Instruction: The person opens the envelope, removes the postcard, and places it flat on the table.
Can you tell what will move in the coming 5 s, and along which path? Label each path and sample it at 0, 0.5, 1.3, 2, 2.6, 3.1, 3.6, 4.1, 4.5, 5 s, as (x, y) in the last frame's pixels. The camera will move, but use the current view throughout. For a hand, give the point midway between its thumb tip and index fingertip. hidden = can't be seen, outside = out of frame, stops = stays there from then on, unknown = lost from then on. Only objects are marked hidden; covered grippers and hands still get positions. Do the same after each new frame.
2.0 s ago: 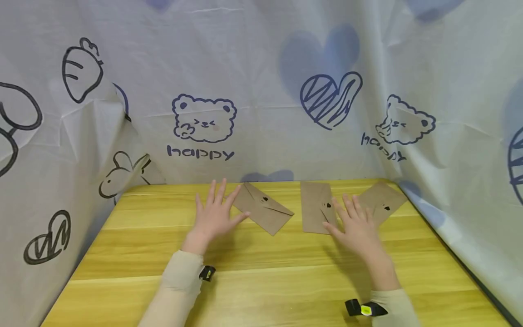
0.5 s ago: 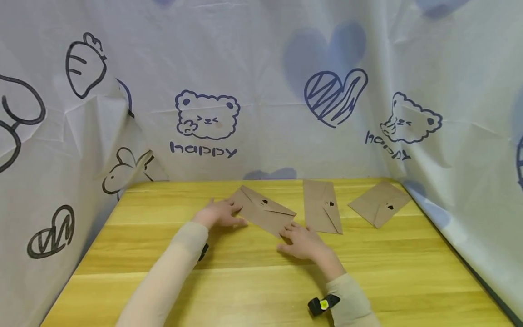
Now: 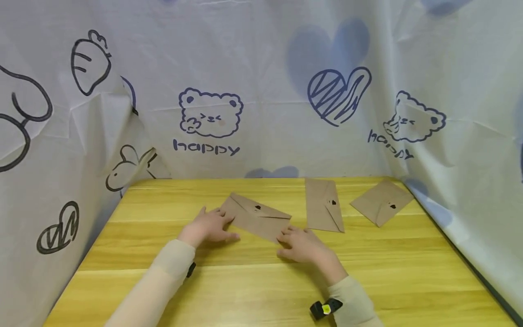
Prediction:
brown envelope with heart: (254, 218) (236, 226) (206, 235) (181, 241) (164, 247) (155, 245) (150, 245) stops
left hand: (236, 221) (221, 235) (190, 237) (173, 236) (160, 240) (152, 241) (147, 242) (146, 243) unknown
right hand: (274, 240) (263, 246) (230, 261) (194, 283) (183, 273) (171, 277) (162, 276) (151, 280) (152, 279) (165, 274)

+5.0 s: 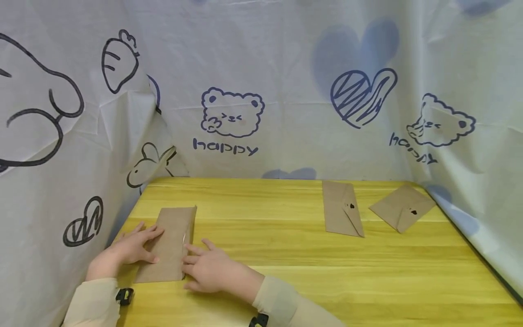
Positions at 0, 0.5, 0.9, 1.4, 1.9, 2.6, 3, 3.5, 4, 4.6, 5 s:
left hand: (166, 240) (168, 242) (168, 242) (167, 241) (181, 247) (181, 261) (186, 261) (182, 259) (179, 267) stops
right hand: (185, 272) (201, 253) (197, 249) (193, 255) (193, 255) (193, 255) (194, 253) (195, 254) (196, 253) (199, 244) (189, 242)

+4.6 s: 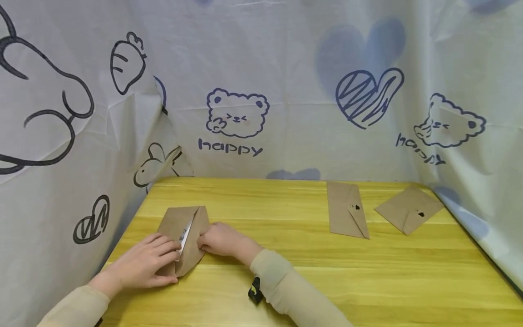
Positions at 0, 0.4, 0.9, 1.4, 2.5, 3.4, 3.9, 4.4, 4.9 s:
white postcard with printed text: (184, 238) (184, 238) (185, 237) (186, 237) (189, 237) (193, 240) stops
right hand: (203, 244) (194, 241) (192, 245) (188, 248) (189, 248) (201, 249) (208, 247) (202, 246) (198, 249)

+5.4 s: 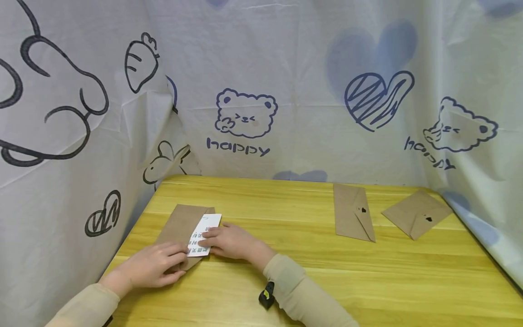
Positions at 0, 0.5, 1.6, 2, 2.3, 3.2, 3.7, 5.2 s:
white postcard with printed text: (203, 235) (206, 236) (219, 240) (223, 241) (226, 242) stops
left hand: (189, 262) (191, 263) (189, 264) (188, 264) (187, 264) (185, 265) (184, 255) (290, 204)
right hand: (206, 243) (212, 244) (227, 246) (230, 247) (233, 249) (236, 253) (235, 247) (339, 223)

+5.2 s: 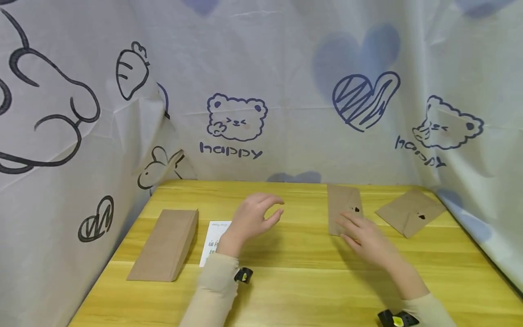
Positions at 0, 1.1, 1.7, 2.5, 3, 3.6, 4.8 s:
brown envelope with heart: (346, 208) (346, 212) (344, 214) (325, 221) (313, 227) (296, 234) (273, 242)
left hand: (280, 204) (338, 237) (332, 243) (314, 248) (300, 256) (284, 269) (261, 280)
right hand: (331, 223) (353, 228) (349, 237) (333, 248) (321, 256) (309, 263) (289, 274)

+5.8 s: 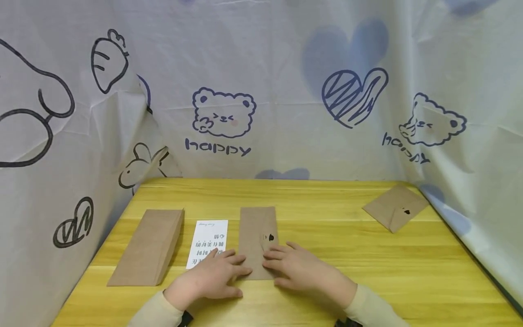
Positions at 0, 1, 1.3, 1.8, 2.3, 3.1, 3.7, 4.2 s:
left hand: (248, 277) (248, 277) (248, 277) (247, 277) (248, 276) (268, 261) stops
right hand: (266, 266) (272, 260) (284, 256) (288, 248) stops

